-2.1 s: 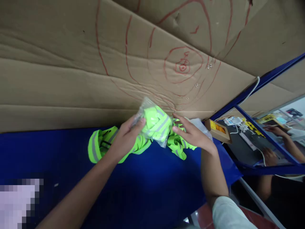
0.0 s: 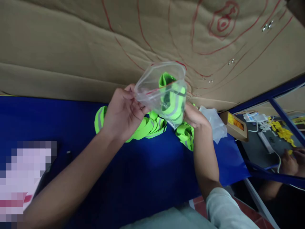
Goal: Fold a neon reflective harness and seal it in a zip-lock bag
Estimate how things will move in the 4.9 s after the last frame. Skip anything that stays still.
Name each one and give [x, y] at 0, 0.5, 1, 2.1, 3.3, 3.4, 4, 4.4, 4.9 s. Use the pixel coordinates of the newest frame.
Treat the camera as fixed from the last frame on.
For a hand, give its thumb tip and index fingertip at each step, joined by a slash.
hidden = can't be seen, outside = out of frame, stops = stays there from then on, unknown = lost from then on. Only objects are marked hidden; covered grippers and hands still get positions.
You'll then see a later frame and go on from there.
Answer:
neon reflective harness: [173, 101] [160, 108] [148, 117] [154, 125] [157, 123] [157, 123] [157, 123] [155, 119] [160, 123]
clear zip-lock bag: [162, 92] hidden hidden [164, 107] [161, 107] [161, 107] [168, 112] [192, 127] [192, 127]
left hand: [135, 94]/[131, 96] [119, 79]/[121, 87] [138, 91]/[139, 97] [160, 125]/[158, 113] [159, 126]/[160, 112] [159, 126]/[160, 112] [159, 124]/[158, 112] [157, 103]/[150, 102] [162, 127]/[159, 110]

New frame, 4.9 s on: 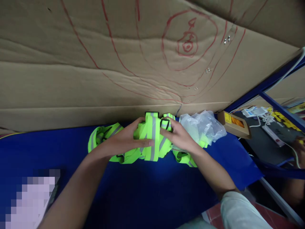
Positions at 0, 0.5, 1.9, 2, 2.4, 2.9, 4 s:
neon reflective harness: [153, 136] [151, 139] [138, 155] [135, 156] [138, 161] [134, 165] [159, 150]
left hand: [155, 140]/[152, 123] [155, 129]/[154, 129] [126, 121]/[125, 101] [128, 125]/[134, 107] [125, 133]/[136, 120] [147, 150]/[147, 153] [155, 151]/[161, 130]
right hand: [155, 130]/[156, 126] [153, 135]/[151, 120] [155, 172]/[142, 160] [149, 164]/[144, 160] [160, 174]/[148, 165] [142, 192]/[143, 178] [160, 133]/[160, 135]

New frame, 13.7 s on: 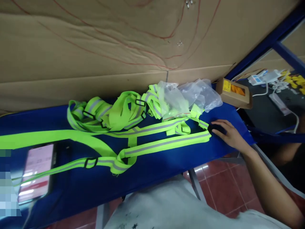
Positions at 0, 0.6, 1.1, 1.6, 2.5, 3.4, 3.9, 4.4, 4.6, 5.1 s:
neon reflective harness: [133, 145] [137, 147] [138, 146] [128, 130] [121, 129] [127, 116] [134, 98] [129, 116] [134, 115] [132, 114]
right hand: [214, 131]/[211, 123] [238, 123]/[240, 122] [192, 100]/[179, 73] [157, 93]/[127, 66] [128, 118]/[110, 71] [123, 121]/[118, 100] [137, 58]/[124, 72] [120, 96]/[113, 62] [125, 90]/[118, 90] [127, 82]/[124, 80]

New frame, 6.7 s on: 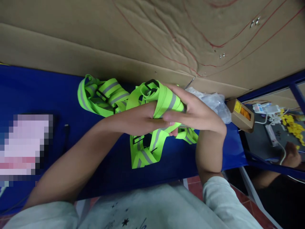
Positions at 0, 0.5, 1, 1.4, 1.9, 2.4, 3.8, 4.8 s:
neon reflective harness: [158, 114] [174, 113] [160, 109] [177, 98] [173, 106] hidden [143, 76] [161, 101]
left hand: [181, 125]/[178, 135] [174, 140]/[176, 149] [174, 131]/[176, 126] [175, 127]/[171, 125] [177, 126]/[179, 110] unknown
right hand: [159, 115]/[150, 87] [184, 87]/[174, 83] [156, 112]/[151, 88] [181, 92]/[180, 87] [181, 83]/[176, 89] unknown

